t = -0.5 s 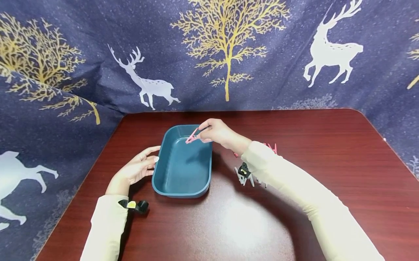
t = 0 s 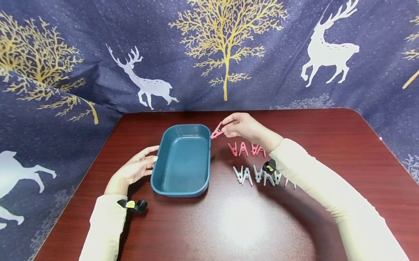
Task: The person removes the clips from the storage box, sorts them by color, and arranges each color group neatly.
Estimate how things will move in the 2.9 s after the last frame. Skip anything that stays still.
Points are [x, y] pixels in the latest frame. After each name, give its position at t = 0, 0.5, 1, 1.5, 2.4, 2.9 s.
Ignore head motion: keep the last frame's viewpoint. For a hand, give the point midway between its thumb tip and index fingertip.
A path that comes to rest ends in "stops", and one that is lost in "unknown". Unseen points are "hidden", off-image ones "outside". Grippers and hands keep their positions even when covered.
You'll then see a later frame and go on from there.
pink clothespin: [217, 131] [240, 135] [259, 139] [274, 138] [286, 151] [284, 151]
right hand: [222, 127] [246, 131] [265, 134] [280, 133] [287, 145] [285, 146]

